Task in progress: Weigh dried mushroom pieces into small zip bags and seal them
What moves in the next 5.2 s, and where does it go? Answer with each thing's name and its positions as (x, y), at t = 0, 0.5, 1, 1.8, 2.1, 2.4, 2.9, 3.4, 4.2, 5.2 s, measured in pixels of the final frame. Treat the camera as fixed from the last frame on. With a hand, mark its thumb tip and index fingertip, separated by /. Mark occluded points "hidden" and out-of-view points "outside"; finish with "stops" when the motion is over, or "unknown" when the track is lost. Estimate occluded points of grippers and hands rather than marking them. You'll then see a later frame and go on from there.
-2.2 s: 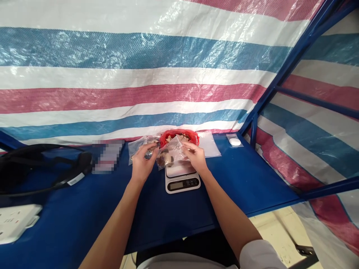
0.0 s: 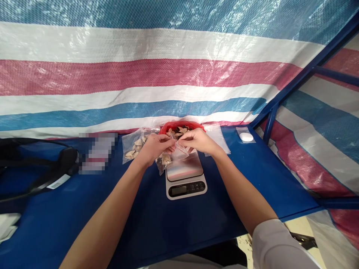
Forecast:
small clear zip bag: (172, 155) (172, 154) (172, 150) (173, 153) (174, 150) (176, 150) (175, 152) (171, 136) (174, 118) (173, 122)
left hand: (178, 141)/(176, 146) (177, 141)/(175, 145) (171, 139)/(168, 145) (170, 140)/(167, 138) (178, 157)/(176, 131) (178, 152)/(177, 131) (178, 151)/(177, 134) (166, 146)/(164, 141) (171, 118)/(166, 110) (165, 114)/(167, 116)
right hand: (177, 144)/(177, 146) (179, 140)/(179, 144) (179, 138)/(177, 140) (179, 139)/(179, 142) (181, 139)/(179, 139) (178, 139)/(175, 137) (176, 141)/(173, 145) (186, 129)/(184, 129) (192, 116)/(190, 116) (184, 121)/(182, 122)

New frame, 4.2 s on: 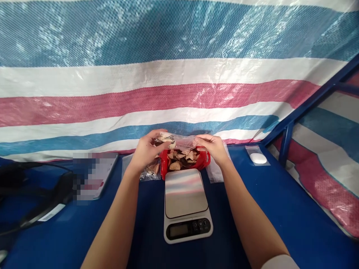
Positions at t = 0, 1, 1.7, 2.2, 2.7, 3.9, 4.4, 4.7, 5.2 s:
small clear zip bag: (177, 142) (176, 145) (175, 142) (173, 140) (172, 140) (170, 142) stops
left hand: (173, 144)/(169, 133) (167, 139)/(169, 138) (167, 139)/(166, 139) (163, 137)/(163, 137) (164, 136)/(164, 136) (164, 139)/(162, 137) (160, 137)/(158, 136) stops
right hand: (196, 139)/(194, 138) (187, 144)/(186, 143) (190, 144)/(189, 144) (188, 145)/(187, 145) (185, 147)/(185, 145) (182, 148)/(182, 146) (184, 146)/(184, 146) (187, 145)/(186, 144) (183, 149)/(182, 149)

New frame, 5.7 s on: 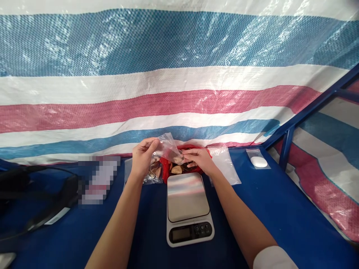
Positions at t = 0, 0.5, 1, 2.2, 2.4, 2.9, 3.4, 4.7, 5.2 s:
small clear zip bag: (168, 148) (167, 147) (168, 145) (178, 169) (181, 173) (179, 184) (181, 187) (182, 193) (181, 196)
left hand: (159, 141)/(158, 141) (155, 140)/(154, 140) (152, 139)/(152, 140) (164, 166)/(164, 168) (165, 170)/(165, 171) (162, 175)/(162, 174) (165, 180)/(165, 175) (176, 174)/(175, 172) (178, 175)/(178, 174)
right hand: (183, 155)/(182, 153) (182, 153)/(181, 152) (184, 149)/(183, 147) (196, 163)/(194, 156) (198, 171)/(197, 162) (198, 177)/(198, 170) (199, 176)/(198, 169) (194, 171)/(192, 168) (187, 174)/(187, 171)

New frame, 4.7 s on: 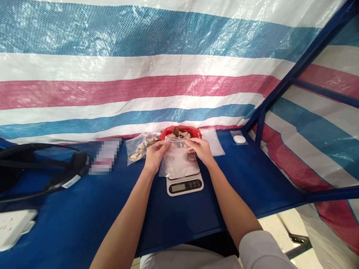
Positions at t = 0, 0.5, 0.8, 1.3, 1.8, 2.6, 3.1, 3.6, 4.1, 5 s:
small clear zip bag: (177, 158) (176, 161) (178, 161) (183, 158) (209, 142) stops
left hand: (172, 142)/(171, 144) (174, 144)/(173, 145) (174, 144)/(173, 145) (179, 139)/(178, 142) (197, 136)/(197, 135) (215, 156)/(215, 153) (214, 153)/(214, 153) (213, 158)/(212, 151) (213, 158)/(211, 150) (178, 157)/(179, 152)
right hand: (186, 141)/(184, 142) (180, 144)/(180, 144) (181, 143)/(181, 144) (190, 141)/(187, 141) (212, 127)/(209, 128) (215, 129)/(213, 127) (205, 133)/(201, 133) (202, 140)/(198, 137) (202, 140)/(197, 137) (207, 155)/(202, 152)

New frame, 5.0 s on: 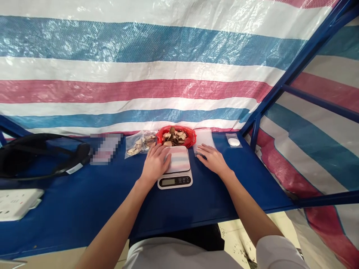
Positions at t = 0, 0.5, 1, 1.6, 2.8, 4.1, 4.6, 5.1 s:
clear zip bag of pale mushroom slices: (136, 145) (136, 145) (136, 145) (136, 145) (135, 141) (162, 146) (165, 153) (165, 154)
left hand: (170, 155)/(172, 150) (154, 165)/(155, 156) (155, 165)/(155, 155) (155, 165)/(155, 156) (139, 150)/(144, 142) (153, 148)/(151, 143) (156, 152)/(155, 148) (153, 149)/(154, 146)
right hand: (198, 155)/(195, 152) (195, 161)/(192, 155) (195, 162)/(191, 155) (195, 162)/(191, 155) (194, 158)/(190, 154) (175, 147)/(172, 140) (176, 148)/(177, 144) (173, 148)/(173, 144)

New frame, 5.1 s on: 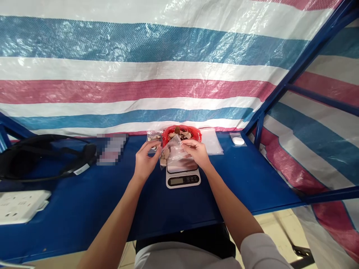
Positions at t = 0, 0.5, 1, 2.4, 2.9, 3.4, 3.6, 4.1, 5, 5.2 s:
left hand: (163, 147)/(163, 144) (178, 139)/(176, 147) (177, 137)/(175, 142) (178, 142)/(175, 146) (179, 143)/(176, 147) (179, 144)/(175, 147) (178, 145)/(175, 148) (175, 145)/(173, 147) (177, 142)/(175, 144) (176, 143)/(175, 144)
right hand: (181, 146)/(180, 142) (178, 146)/(174, 145) (176, 142)/(176, 147) (177, 143)/(178, 147) (179, 145)/(180, 150) (179, 145)/(180, 150) (178, 146)/(181, 150) (175, 146)/(178, 149) (178, 143)/(176, 146) (176, 143)/(175, 146)

